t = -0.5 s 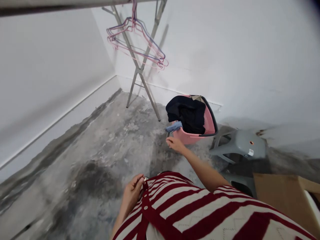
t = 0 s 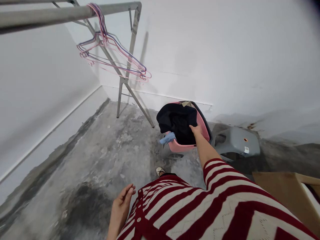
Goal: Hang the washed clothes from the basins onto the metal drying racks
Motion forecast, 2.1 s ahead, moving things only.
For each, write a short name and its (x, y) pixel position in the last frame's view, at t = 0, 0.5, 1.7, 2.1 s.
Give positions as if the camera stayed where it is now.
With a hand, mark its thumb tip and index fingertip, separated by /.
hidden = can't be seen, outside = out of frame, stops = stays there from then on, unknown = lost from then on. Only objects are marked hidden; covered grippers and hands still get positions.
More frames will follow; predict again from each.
navy blue jacket: (178, 124) (178, 126) hidden (123, 153)
left hand: (133, 188)/(133, 186) (137, 166)/(134, 167) unknown

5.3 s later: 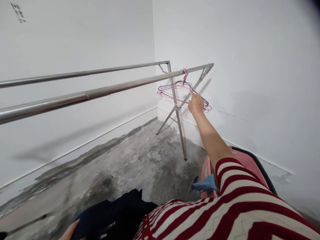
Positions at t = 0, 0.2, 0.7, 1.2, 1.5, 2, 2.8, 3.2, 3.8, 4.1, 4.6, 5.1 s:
navy blue jacket: hidden hidden hidden (112, 231) (104, 219) (102, 187) (118, 198) (101, 227) outside outside outside outside
pink wire hanger: hidden hidden (171, 95) (174, 119) (164, 153) (145, 182) (153, 177) (149, 182) (132, 219) (109, 222) outside outside
right hand: (192, 101)/(192, 96) (191, 98)/(192, 94) (181, 98)/(180, 96) (180, 120)/(180, 117) (165, 151)/(163, 148) (133, 178)/(131, 177) (145, 170)/(147, 168) (139, 176)/(139, 175) (133, 198)/(127, 199) (123, 235)/(114, 230) (109, 208)/(111, 212) (96, 194)/(94, 187)

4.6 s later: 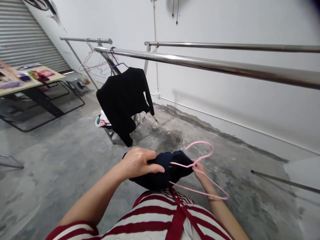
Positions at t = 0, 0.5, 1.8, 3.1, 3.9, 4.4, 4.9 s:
navy blue jacket: (162, 170) (171, 152) (184, 182) (123, 121) (129, 117) (133, 108) (133, 108)
pink wire hanger: (190, 175) (171, 132) (186, 163) (138, 65) (131, 72) (132, 65) (132, 65)
left hand: (164, 170)/(148, 166) (148, 137)/(146, 135) (174, 157)/(175, 154) (110, 170)/(116, 166) (113, 165)/(118, 163) (125, 154)/(130, 152) (143, 184)/(147, 183)
right hand: (189, 161)/(186, 163) (206, 153)/(207, 147) unknown

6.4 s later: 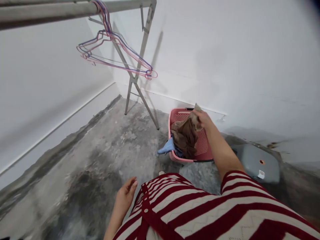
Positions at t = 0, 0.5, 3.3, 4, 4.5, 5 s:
khaki shirt: (186, 133) (189, 53) hidden hidden outside outside
white wire hanger: hidden hidden hidden (127, 36) (188, 81) (105, 168)
left hand: (137, 182)/(137, 179) (117, 199)/(120, 192) unknown

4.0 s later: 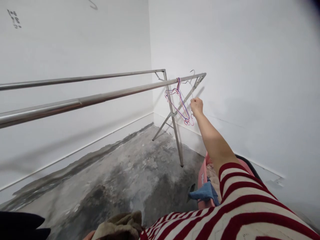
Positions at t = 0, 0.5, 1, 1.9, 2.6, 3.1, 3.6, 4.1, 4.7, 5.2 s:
khaki shirt: hidden (111, 235) (87, 213) (119, 199) (103, 217) (124, 212) (94, 232) outside (102, 225) (96, 227)
white wire hanger: (190, 92) (242, 127) (158, 180) (152, 185) (157, 188) (143, 189) (120, 184) (90, 205) (98, 197) outside
right hand: (193, 100)/(190, 102) (234, 144)/(243, 141) (173, 185)/(179, 203) (153, 180)/(158, 195) (159, 185)/(153, 195) (143, 188)/(149, 202) (143, 192)/(142, 182) (135, 180)/(134, 177) (140, 179)/(137, 175) (147, 163)/(145, 162)

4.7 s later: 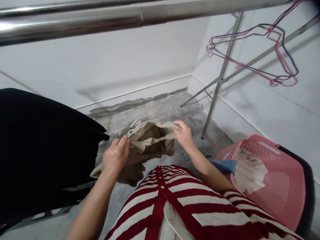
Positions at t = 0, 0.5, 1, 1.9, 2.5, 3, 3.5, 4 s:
khaki shirt: (142, 147) (140, 146) (138, 147) (135, 155) (121, 157) (115, 158) (70, 168) (59, 155)
white wire hanger: (140, 129) (104, 138) (123, 134) (143, 128) (119, 132) (113, 125) (32, 125) outside
left hand: (129, 140)/(126, 136) (102, 147)/(102, 142) (112, 145)/(114, 142) (75, 154)/(84, 153) (55, 156)/(60, 150) (40, 162)/(47, 157) (101, 171)/(106, 170) (101, 179)/(95, 171)
right hand: (173, 130)/(170, 126) (181, 119)/(178, 118) (173, 131)/(168, 125) (171, 137)/(172, 137) (150, 141)/(150, 142) (143, 138)/(145, 137) (75, 158)/(91, 148) outside

